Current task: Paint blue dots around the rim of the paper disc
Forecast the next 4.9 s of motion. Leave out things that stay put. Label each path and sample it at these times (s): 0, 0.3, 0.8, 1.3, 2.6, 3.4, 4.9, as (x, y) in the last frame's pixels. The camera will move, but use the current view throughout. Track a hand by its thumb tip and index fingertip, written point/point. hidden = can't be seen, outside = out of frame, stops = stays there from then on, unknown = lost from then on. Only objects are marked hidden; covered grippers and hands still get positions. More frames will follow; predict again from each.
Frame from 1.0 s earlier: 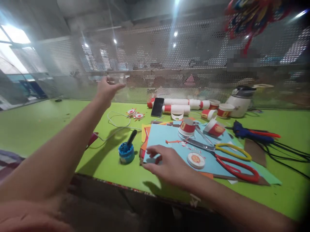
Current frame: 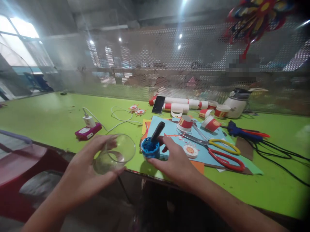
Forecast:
clear plastic cup: (114, 154) (126, 173) (119, 191) (116, 193) (114, 194) (123, 144) hidden
blue paint jar: (151, 149) (156, 176) (148, 194) (142, 198) (139, 200) (154, 174) hidden
black marker pen: (156, 134) (163, 159) (156, 175) (149, 180) (146, 182) (163, 157) hidden
right hand: (150, 158)/(151, 143) (158, 186)/(157, 169) (152, 204)/(152, 192) (146, 208)/(146, 196) (143, 212)/(142, 193) (151, 186)/(153, 165) unknown

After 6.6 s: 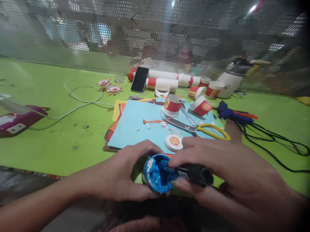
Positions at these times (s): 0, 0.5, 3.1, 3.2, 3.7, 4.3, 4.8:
blue paint jar: (159, 173) (161, 178) hidden (160, 180) (161, 182) (160, 186) (160, 181)
black marker pen: (186, 173) (174, 162) (175, 167) (179, 174) (182, 183) (186, 186) (179, 178)
right hand: (178, 179)/(173, 178) (165, 171)/(168, 177) (167, 180)/(165, 178) (169, 182)/(167, 179) (172, 188)/(172, 185) (175, 202)/(175, 199) (172, 195)/(167, 188)

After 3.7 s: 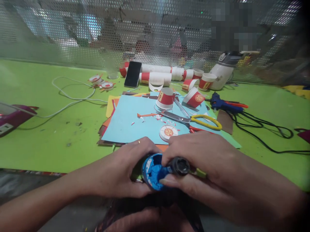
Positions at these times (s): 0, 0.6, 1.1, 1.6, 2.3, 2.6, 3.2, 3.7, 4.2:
black marker pen: (173, 168) (176, 169) (169, 162) (167, 149) (170, 161) (171, 158) (167, 163) (193, 150) (165, 154)
right hand: (163, 172)/(164, 171) (165, 183)/(166, 182) (162, 177)/(158, 172) (160, 164)/(159, 161) (164, 179)/(161, 178) (163, 167)/(161, 161) (157, 178)/(157, 179) (179, 166)/(180, 167) (161, 169)/(160, 169)

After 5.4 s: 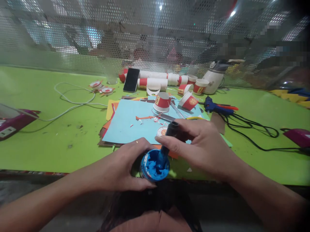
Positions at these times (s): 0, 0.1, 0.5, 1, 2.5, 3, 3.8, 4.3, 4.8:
black marker pen: (167, 142) (167, 141) (176, 142) (173, 143) (180, 157) (208, 159) (185, 139) (204, 138) (207, 158)
left hand: (153, 184)/(160, 154) (153, 184)/(160, 154) (156, 184)/(157, 159) (156, 185)/(155, 159) (154, 183)/(162, 155) (155, 183)/(164, 153) (157, 186)/(164, 155) stops
right hand: (156, 138)/(176, 148) (158, 135)/(178, 147) (169, 129)/(182, 139) (167, 132)/(180, 144) (187, 163)/(173, 159) (220, 165)/(210, 176) (189, 133)/(185, 133) (212, 129)/(201, 130) (219, 165)/(206, 166)

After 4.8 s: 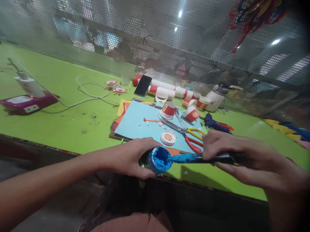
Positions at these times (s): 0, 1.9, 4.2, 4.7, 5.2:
blue paint jar: (159, 160) (159, 162) (135, 90) (139, 90) (139, 90)
black marker pen: (206, 158) (231, 190) (211, 121) (209, 119) (194, 120)
left hand: (155, 177)/(166, 156) (157, 180)/(160, 155) (139, 87)/(132, 77) (165, 144)/(178, 125) (169, 147)/(174, 124)
right hand: (214, 166)/(205, 163) (240, 191)/(234, 176) (221, 110)/(220, 123) (217, 107)/(220, 118) (201, 110)/(200, 122)

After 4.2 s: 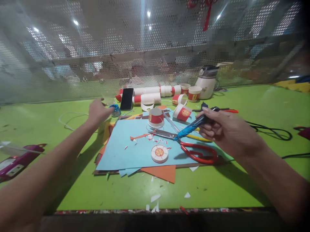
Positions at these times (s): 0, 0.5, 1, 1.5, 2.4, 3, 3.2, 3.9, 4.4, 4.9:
black marker pen: (195, 124) (193, 123) (176, 129) (170, 140) (168, 142) (167, 142) (168, 142) (175, 138) (170, 142) (170, 142)
left hand: (117, 107)/(108, 99) (155, 165)/(166, 135) (161, 166)/(163, 134) (160, 169)/(161, 134) (159, 165)/(163, 137) stops
right hand: (201, 109)/(207, 122) (195, 105)/(203, 118) (178, 116)/(183, 129) (168, 135)/(169, 138) (169, 139)/(168, 140) (166, 140)/(166, 141) (167, 139)/(167, 141) (175, 134)/(175, 137) (169, 139)/(169, 140) (169, 139)/(169, 139)

